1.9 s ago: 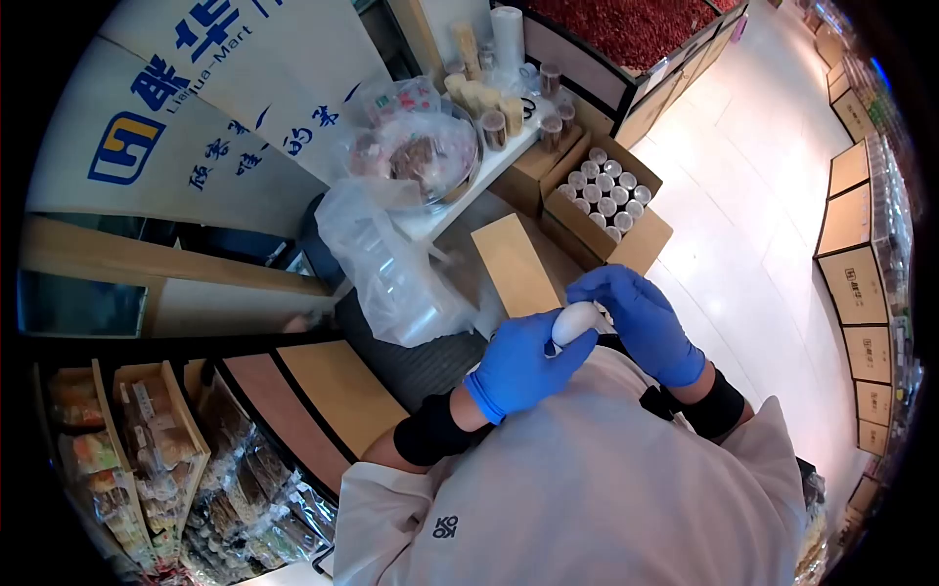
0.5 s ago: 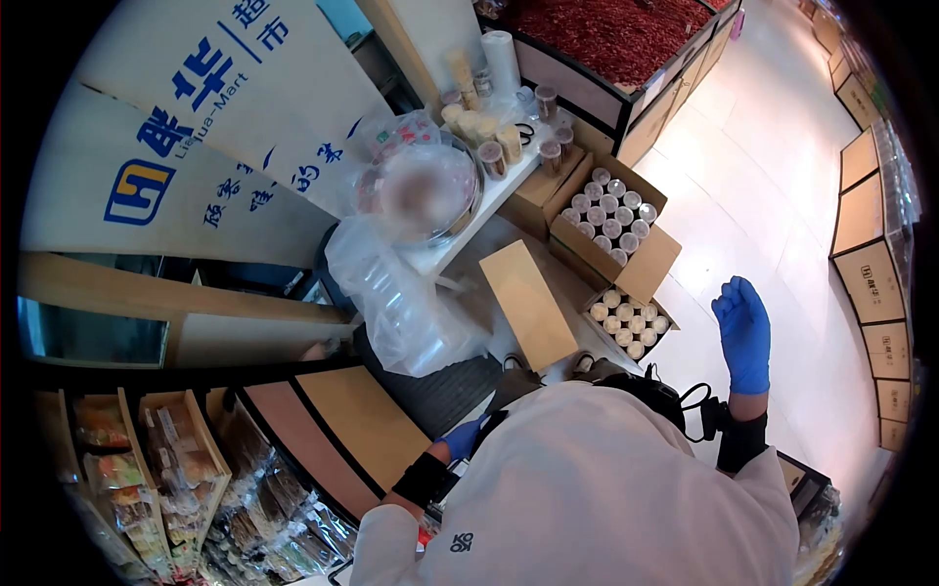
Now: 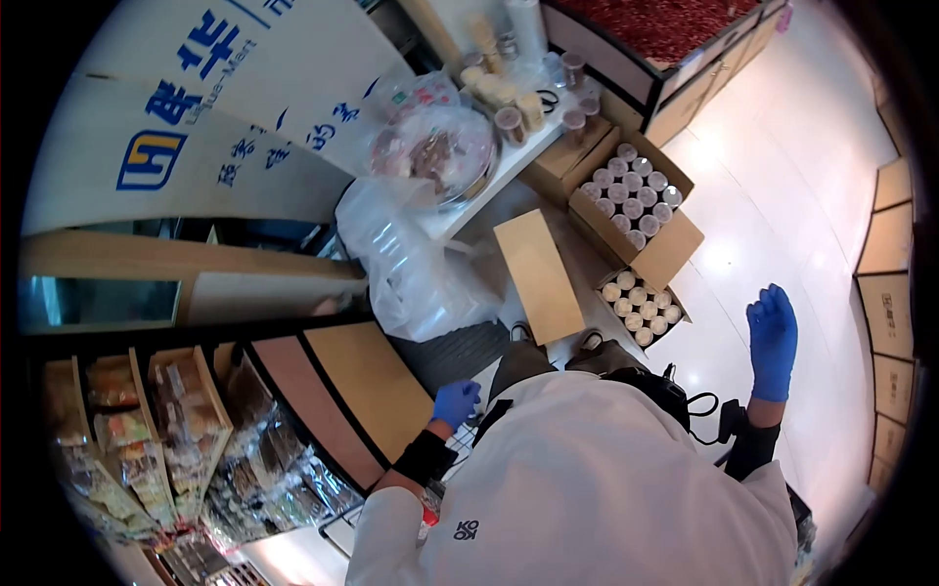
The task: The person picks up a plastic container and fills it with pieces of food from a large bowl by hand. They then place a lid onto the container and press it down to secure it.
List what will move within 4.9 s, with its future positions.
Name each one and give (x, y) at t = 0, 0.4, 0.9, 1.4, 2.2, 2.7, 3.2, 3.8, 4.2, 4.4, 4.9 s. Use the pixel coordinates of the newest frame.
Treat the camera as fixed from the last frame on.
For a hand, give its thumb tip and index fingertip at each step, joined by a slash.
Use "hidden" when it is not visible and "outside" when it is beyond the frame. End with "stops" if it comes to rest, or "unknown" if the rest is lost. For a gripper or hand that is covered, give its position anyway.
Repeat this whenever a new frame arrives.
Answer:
clear plastic jar: hidden hidden hidden hidden (361, 239) (346, 169) (277, 259) (133, 240) (188, 179) (237, 185) (326, 226)
clear round plastic lid: hidden hidden hidden hidden hidden (364, 151) (296, 232) (154, 216) (206, 157) (250, 170) (329, 214)
left hand: (478, 384)/(479, 387) (417, 281)/(424, 281) (424, 254)/(409, 259) (420, 249)/(389, 264) (390, 236)/(346, 252) (330, 170)/(337, 172) (216, 221)/(212, 224) (149, 196)/(152, 200) (201, 164)/(204, 165) (248, 174)/(251, 173) (341, 231)/(353, 221)
right hand: (777, 298)/(771, 282) (754, 252)/(745, 242) (647, 134)/(636, 130) (562, 94)/(557, 98) (616, 50)/(611, 56) (630, 72)/(625, 73) (661, 178)/(657, 187) (656, 248)/(654, 254) (624, 246)/(621, 252) (611, 247)/(608, 253) (582, 244)/(578, 249)

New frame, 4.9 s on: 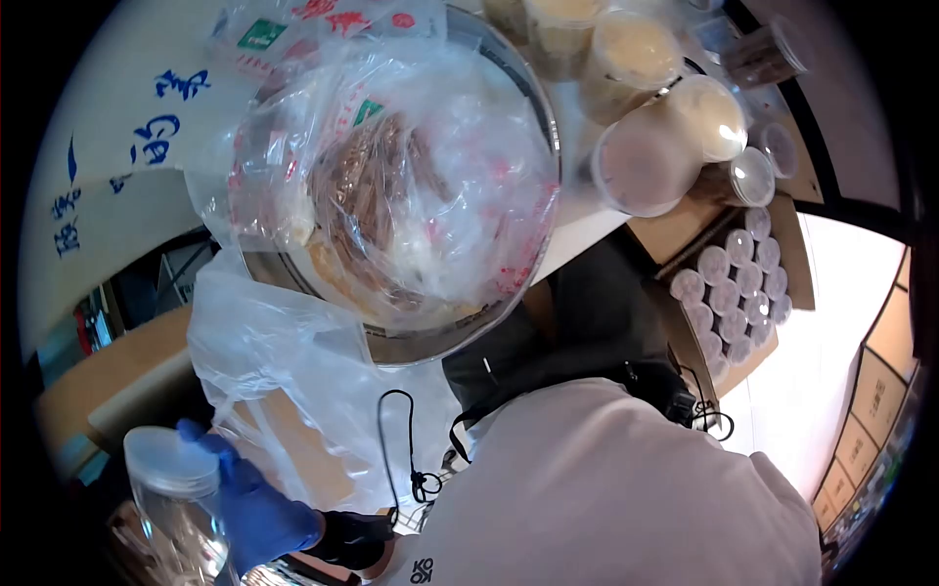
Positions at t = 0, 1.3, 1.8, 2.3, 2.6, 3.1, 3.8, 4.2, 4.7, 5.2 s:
clear plastic jar: (182, 513) (653, 406) (726, 499) (402, 332) (334, 392) (366, 403) (234, 322) (212, 389) (214, 389) (279, 232)
clear round plastic lid: (170, 457) (730, 416) (766, 524) (384, 223) (319, 334) (366, 445) (383, 304) (386, 322) stops
left hand: (208, 487)/(214, 437) (609, 478)/(561, 403) (687, 496)/(731, 439) (369, 371)/(376, 310) (327, 415)/(306, 369) (302, 374)/(353, 328) (248, 377)/(243, 338) (244, 425)/(229, 375) (234, 423)/(221, 383) (236, 263)/(256, 222)
right hand: (654, 403)/(642, 399) (717, 401)/(741, 348) outside/(789, 559) unknown

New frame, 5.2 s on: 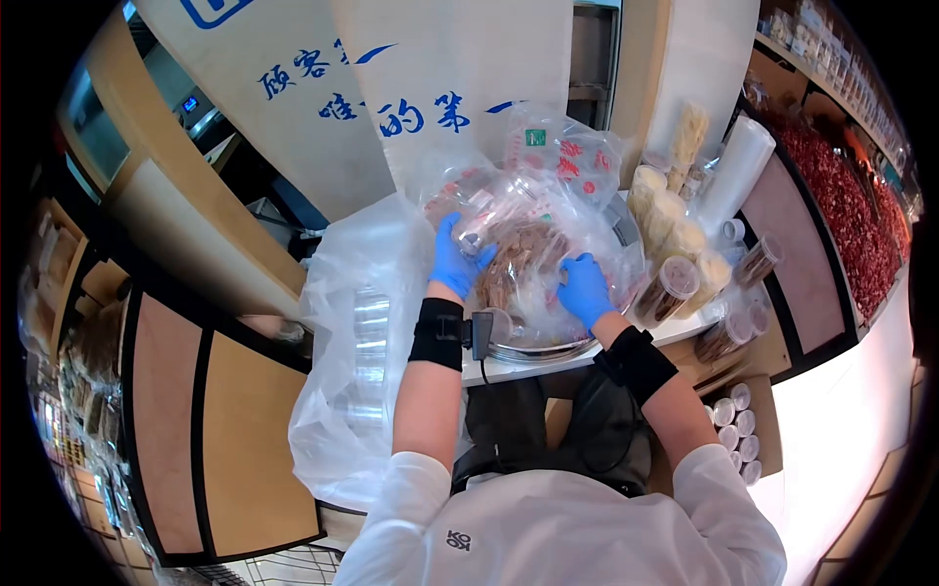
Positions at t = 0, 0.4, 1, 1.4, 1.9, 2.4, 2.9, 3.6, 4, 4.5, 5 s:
clear plastic jar: (489, 223) (483, 220) (514, 223) (575, 290) (570, 296) (554, 286) (535, 250) (536, 259) (534, 270) (523, 264) (529, 276)
brown dried food stick: hidden hidden (575, 247) (571, 261) (566, 279) (560, 299) (513, 272) hidden hidden (493, 288) (499, 293)
brown dried food stick: hidden hidden hidden hidden hidden hidden hidden hidden hidden (604, 253) (527, 287)
left hand: (454, 212)/(475, 209) (453, 217)/(475, 217) (467, 215)/(498, 221) (530, 254)/(560, 265) (524, 257)/(558, 265) (507, 260)/(525, 256) (484, 245)/(499, 233) (500, 247)/(503, 231) (473, 257)/(494, 234) (472, 261)/(467, 243) (484, 264)/(487, 243)
right hand: (562, 279)/(563, 265) (562, 287)/(567, 276) (575, 253)/(579, 252) (581, 275)/(580, 262) (585, 275)/(584, 261) (586, 295)/(577, 279) (580, 276)/(579, 268) (548, 291)/(542, 273) (541, 296)/(541, 284) (617, 253)/(616, 247) (578, 271)/(563, 254)

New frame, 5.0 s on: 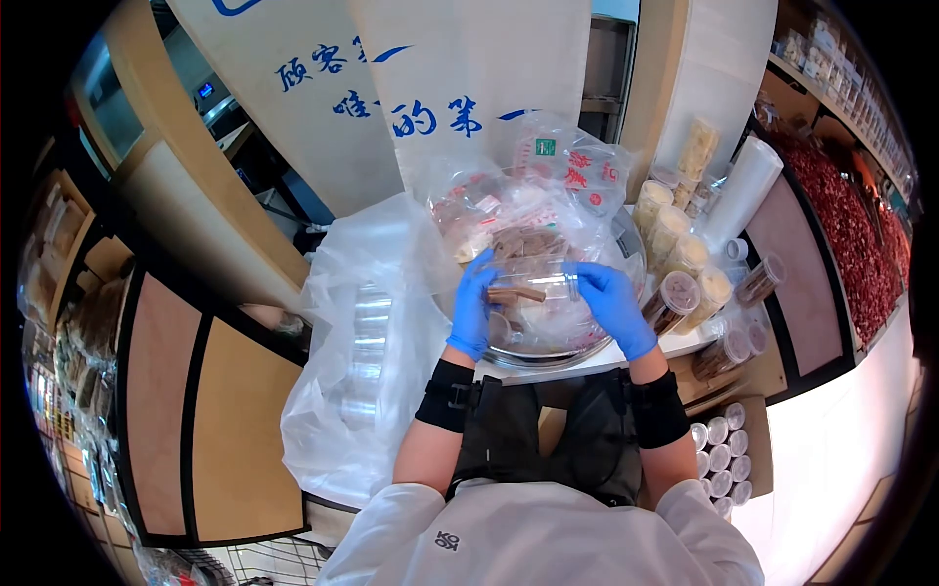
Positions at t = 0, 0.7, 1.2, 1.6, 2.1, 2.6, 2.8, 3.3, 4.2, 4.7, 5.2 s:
clear plastic jar: (531, 283) (537, 303) (503, 260) (520, 263) (522, 265) (523, 266) (524, 265) (523, 264) (532, 268) stops
brown dried food stick: (528, 293) (522, 304) (504, 279) (501, 284) hidden hidden hidden hidden hidden hidden hidden
left hand: (488, 268)/(492, 248) (496, 272)/(507, 256) (463, 257)/(490, 254) (469, 257)/(488, 252) (470, 257)/(489, 251) (470, 258)/(491, 253) (471, 257)/(491, 252) (472, 258)/(492, 254) (472, 264)/(489, 257) (472, 271)/(474, 255) (480, 266)/(487, 253)
right hand: (579, 280)/(566, 262) (573, 318)/(546, 303) (610, 264)/(597, 255) (573, 269)/(571, 255) (545, 291)/(556, 283) (551, 292)/(557, 276) (551, 291)/(557, 275) (550, 292)/(554, 277) (555, 311)/(560, 296) (553, 308)/(552, 298) (614, 283)/(617, 271)

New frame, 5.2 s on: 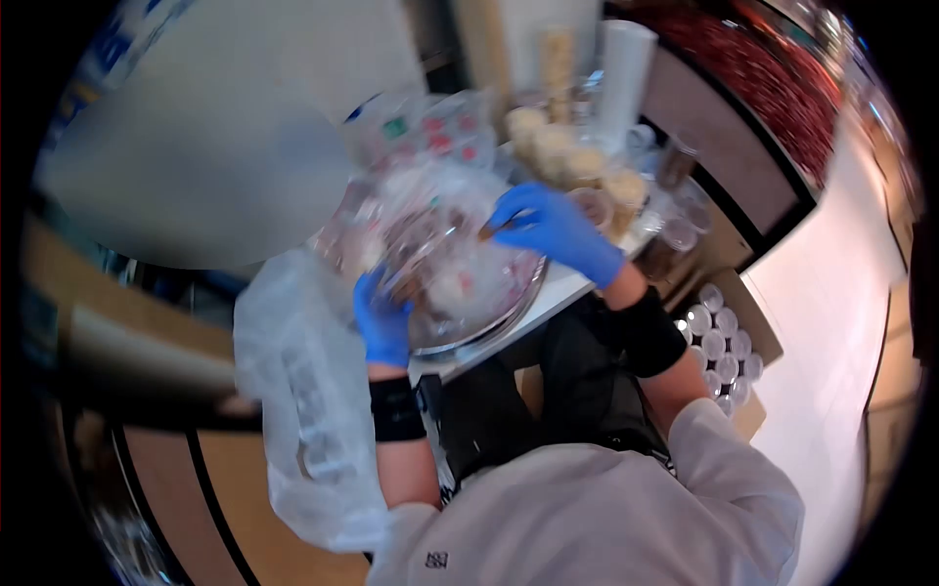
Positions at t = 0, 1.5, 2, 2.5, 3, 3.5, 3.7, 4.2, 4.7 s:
clear plastic jar: (423, 258) (438, 303) (434, 292) (435, 296) (428, 303) (432, 303) (431, 304) (431, 306) (422, 310)
brown dried food stick: (500, 227) (431, 308) hidden hidden hidden hidden hidden hidden hidden
left hand: (370, 281)/(373, 263) (389, 276)/(406, 261) (383, 274)/(399, 257) (390, 278)/(398, 255) (391, 282)/(405, 256) (391, 285)/(400, 255) (393, 285)/(399, 259) (385, 294)/(380, 253) (382, 289)/(387, 255)
right hand: (499, 238)/(497, 224) (455, 317)/(430, 308) (459, 293)/(440, 279) (456, 295)/(440, 287) (457, 327)/(424, 297) (452, 328)/(418, 296) (458, 331)/(424, 300) (446, 335)/(418, 297) (447, 328)/(421, 302)

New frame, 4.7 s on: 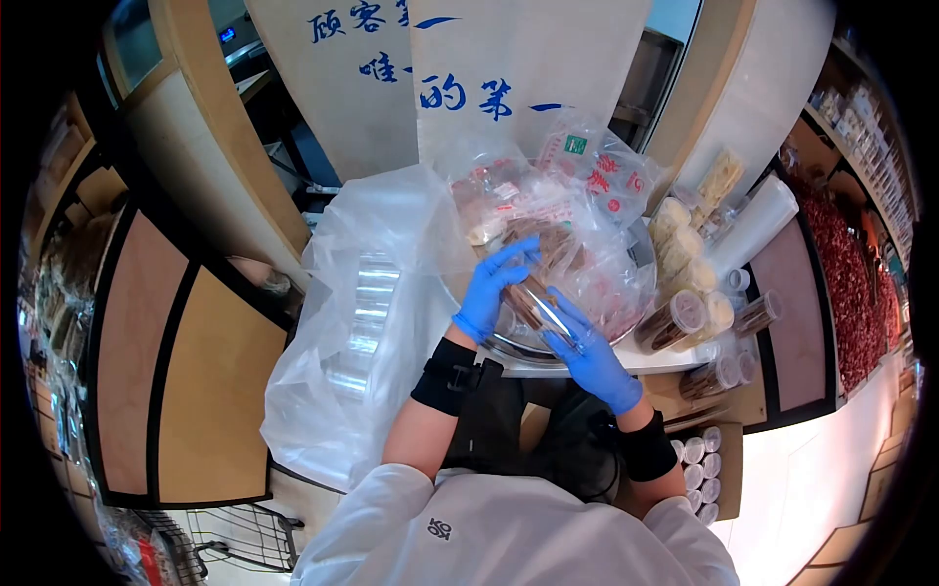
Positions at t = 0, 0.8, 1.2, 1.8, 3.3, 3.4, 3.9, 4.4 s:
clear plastic jar: (540, 306) (549, 307) (546, 315) (544, 312) (543, 271) (541, 269) (536, 275) (548, 284)
brown dried food stick: hidden hidden hidden hidden hidden hidden (624, 274) (569, 288)
left hand: (521, 267)/(534, 243) (520, 262)/(536, 255) (525, 263)/(540, 257) (521, 261)/(539, 256) (500, 244)/(512, 238) (498, 244)/(508, 236) (491, 246)/(502, 232) (510, 250)/(521, 238)
right hand: (552, 334)/(545, 299) (577, 340)/(558, 315) (567, 350)/(535, 319) (563, 346)/(536, 317) (559, 288)/(561, 278) (562, 285)/(565, 275) (615, 284)/(616, 266) (586, 305)/(578, 286)

